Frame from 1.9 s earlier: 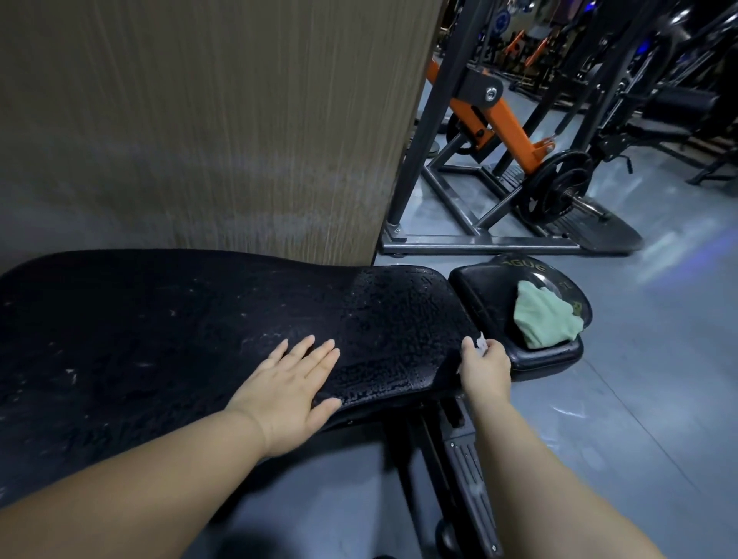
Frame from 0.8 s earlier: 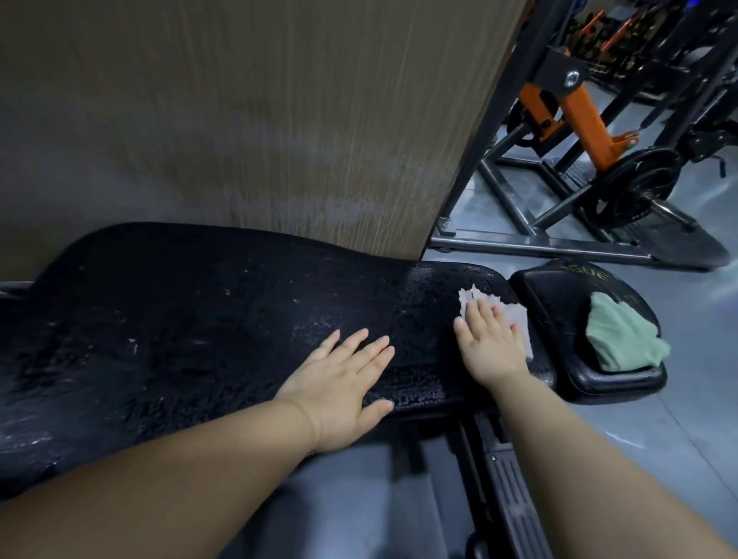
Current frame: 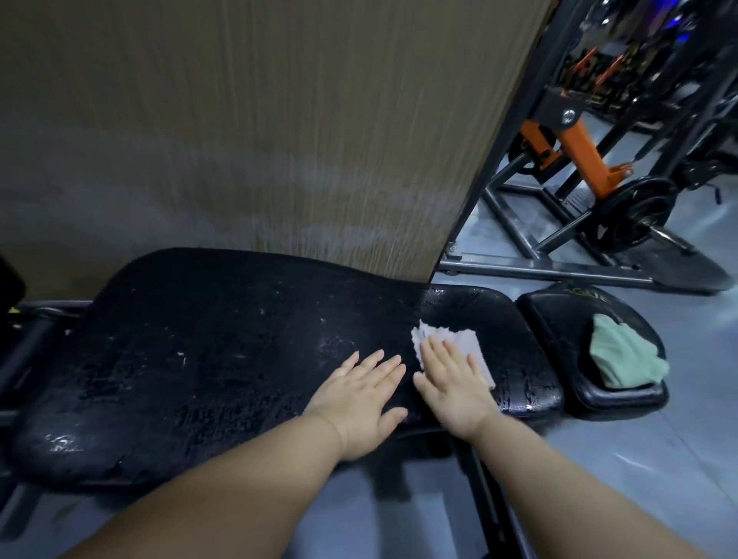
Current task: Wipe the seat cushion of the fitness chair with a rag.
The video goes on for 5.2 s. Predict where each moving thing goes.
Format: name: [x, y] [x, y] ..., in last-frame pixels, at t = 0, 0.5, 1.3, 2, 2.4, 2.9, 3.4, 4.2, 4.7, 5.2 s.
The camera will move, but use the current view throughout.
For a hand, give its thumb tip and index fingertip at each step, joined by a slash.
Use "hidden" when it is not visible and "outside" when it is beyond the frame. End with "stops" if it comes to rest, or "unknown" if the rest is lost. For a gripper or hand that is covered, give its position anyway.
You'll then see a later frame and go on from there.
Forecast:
white cleaning wipe: [452, 353] [409, 336] [391, 356] [325, 329] [337, 277] [324, 355] [274, 368] [289, 280] [251, 379] [223, 378]
left hand: [404, 404]/[404, 357] [352, 408]/[356, 354] [336, 407]/[345, 359] [275, 421]/[297, 370] [271, 414]/[298, 364] [266, 414]/[283, 358] [223, 439]/[238, 366] [233, 406]/[244, 343] [177, 442]/[205, 360] [163, 442]/[179, 378]
right hand: [415, 371]/[426, 336] [379, 352]/[382, 321] [356, 383]/[359, 341] [307, 346]/[306, 316] [319, 285]/[318, 266] [294, 380]/[305, 349] [248, 401]/[256, 353] [267, 295]/[268, 270] [217, 415]/[233, 358] [181, 406]/[203, 358]

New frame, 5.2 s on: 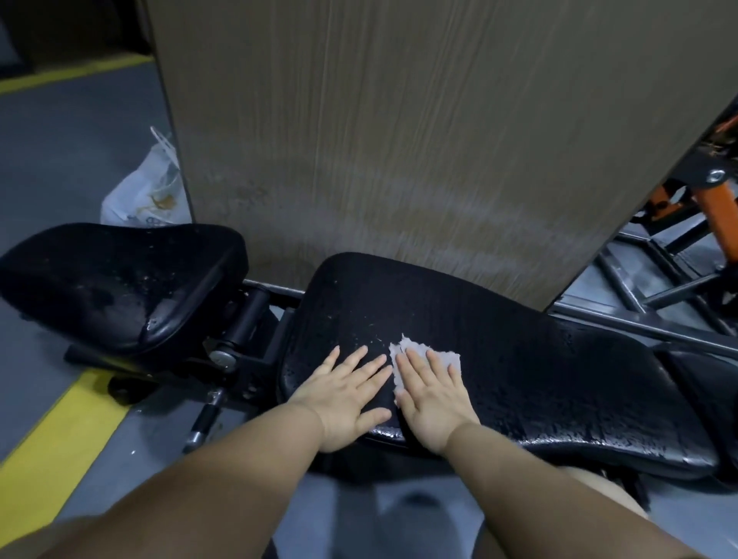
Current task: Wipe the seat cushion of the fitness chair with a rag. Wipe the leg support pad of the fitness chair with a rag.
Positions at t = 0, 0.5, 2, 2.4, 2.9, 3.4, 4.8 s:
white cleaning wipe: [424, 368] [407, 319] [379, 365] [363, 297] [356, 269] [342, 337] [214, 293]
left hand: [387, 407]/[389, 360] [378, 391]/[379, 348] [348, 367]/[348, 333] [345, 347]/[338, 311] [345, 341]/[334, 305] [334, 366]/[313, 322] [126, 334]/[147, 287]
right hand: [398, 383]/[401, 348] [384, 329]/[384, 303] [351, 384]/[351, 347] [344, 310]/[342, 285] [339, 279]/[338, 258] [321, 358]/[310, 325] [215, 285]/[201, 272]

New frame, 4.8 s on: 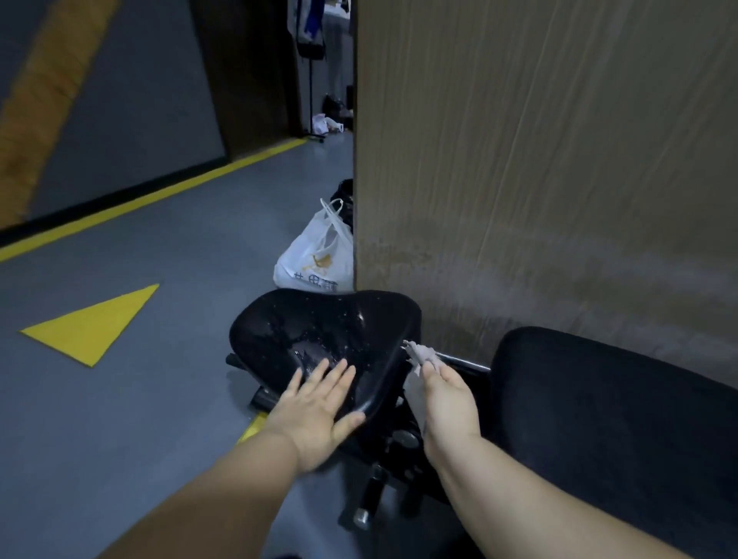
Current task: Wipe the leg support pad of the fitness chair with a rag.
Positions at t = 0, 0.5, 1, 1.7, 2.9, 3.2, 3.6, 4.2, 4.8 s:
white cleaning wipe: [420, 371] [370, 374] [386, 336] [391, 318] [391, 313] [389, 323] [376, 358] [395, 307] [380, 340]
left hand: [359, 413]/[354, 356] [343, 386]/[342, 364] [345, 394]/[343, 364] [355, 362]/[361, 326] [356, 365]/[358, 334] stops
right hand: [421, 362]/[408, 347] [358, 387]/[351, 359] [374, 343]/[371, 320] [379, 324]/[377, 305] [386, 320]/[379, 303] [384, 334]/[382, 311] [360, 378]/[353, 346] [393, 316]/[389, 296] [368, 356]/[362, 328]

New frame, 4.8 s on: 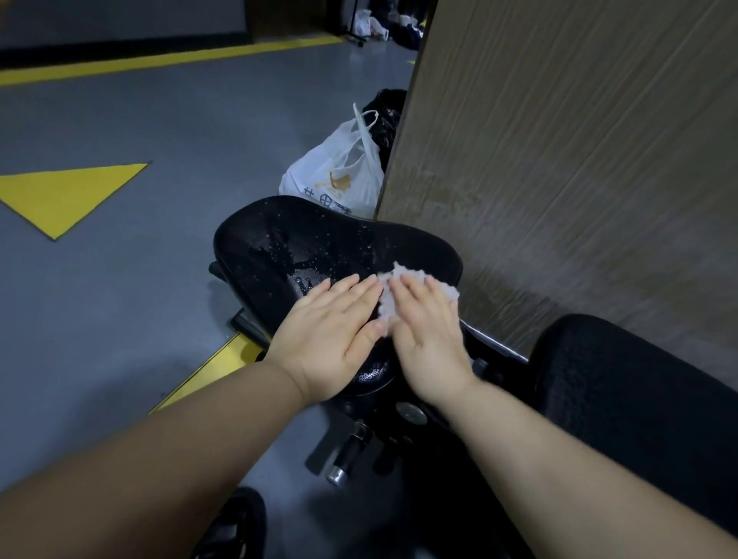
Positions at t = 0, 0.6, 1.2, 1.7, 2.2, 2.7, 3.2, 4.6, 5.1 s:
white cleaning wipe: [415, 294] [422, 279] [364, 341] [319, 306] [257, 240] [287, 271] [256, 236] [269, 220] [350, 249]
left hand: [378, 318]/[380, 276] [376, 318]/[382, 273] [341, 306]/[347, 281] [357, 308]/[361, 262] [283, 232]/[282, 206] [319, 267]/[317, 231] [280, 231]/[281, 204] [298, 218]/[299, 194] [373, 252]/[388, 225]
right hand: [397, 312]/[393, 274] [406, 287]/[406, 259] [400, 305]/[365, 271] [382, 282]/[372, 262] [369, 284]/[386, 254] [376, 285]/[384, 254] [380, 289]/[385, 252] [411, 274]/[429, 248] [427, 275]/[432, 249]

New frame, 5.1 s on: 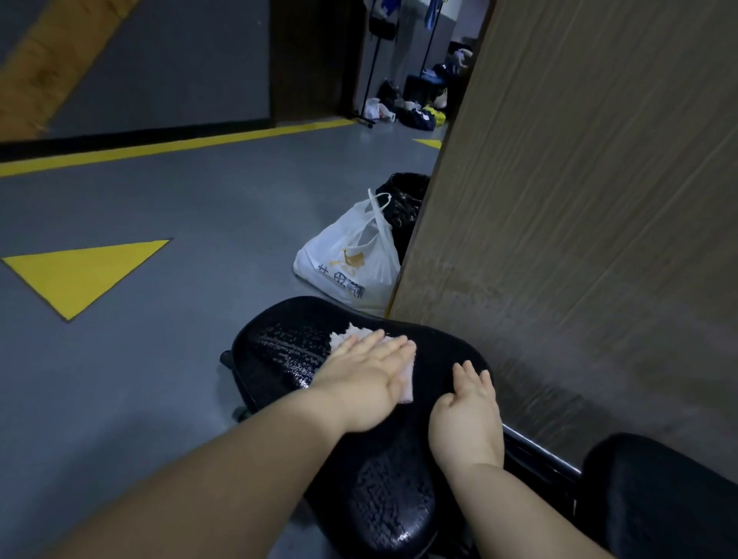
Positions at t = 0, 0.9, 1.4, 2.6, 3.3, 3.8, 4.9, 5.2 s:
white cleaning wipe: [374, 361] [393, 339] [317, 316] [338, 305] [285, 307] [263, 345] [258, 366] [297, 450]
left hand: [399, 367]/[412, 334] [418, 340]/[428, 317] [347, 316]/[349, 293] [340, 298]/[343, 298] [284, 300]/[282, 291] [267, 345]/[248, 316] [262, 371]/[236, 341] [302, 454]/[267, 416]
right hand: [457, 393]/[459, 359] [453, 389]/[457, 351] [449, 386]/[454, 349] [451, 387]/[451, 347] [446, 384]/[448, 349] stops

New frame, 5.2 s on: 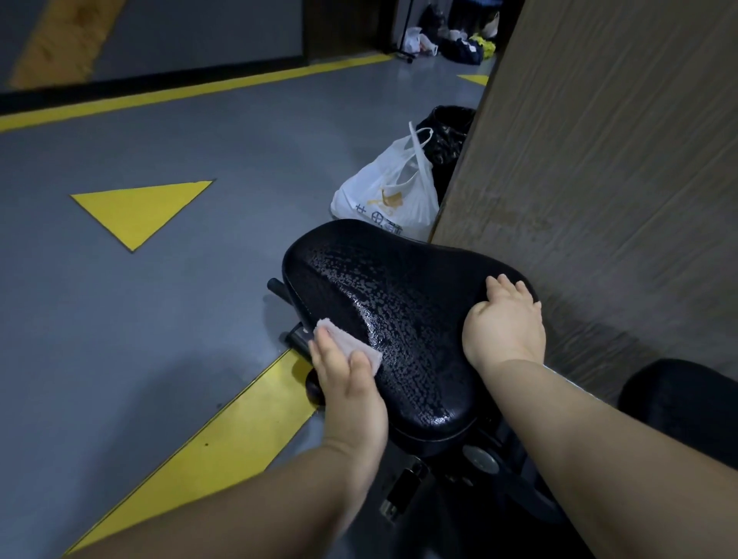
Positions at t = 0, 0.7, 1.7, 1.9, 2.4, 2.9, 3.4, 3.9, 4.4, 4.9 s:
white cleaning wipe: [347, 347] [329, 334] [391, 363] [383, 378] [427, 419] [510, 301] [472, 391] [520, 295] [477, 389] [520, 294]
left hand: [352, 350]/[319, 318] [337, 330]/[299, 307] [367, 259]/[383, 245] [386, 277]/[392, 256] [423, 288]/[417, 259] stops
right hand: [491, 303]/[492, 274] [491, 301]/[493, 273] [395, 327]/[391, 293] [363, 391]/[391, 338] [387, 432]/[431, 357] [510, 273]/[556, 265] [460, 380]/[505, 362] [522, 285]/[531, 286] [470, 380]/[503, 360] [517, 283]/[519, 288]

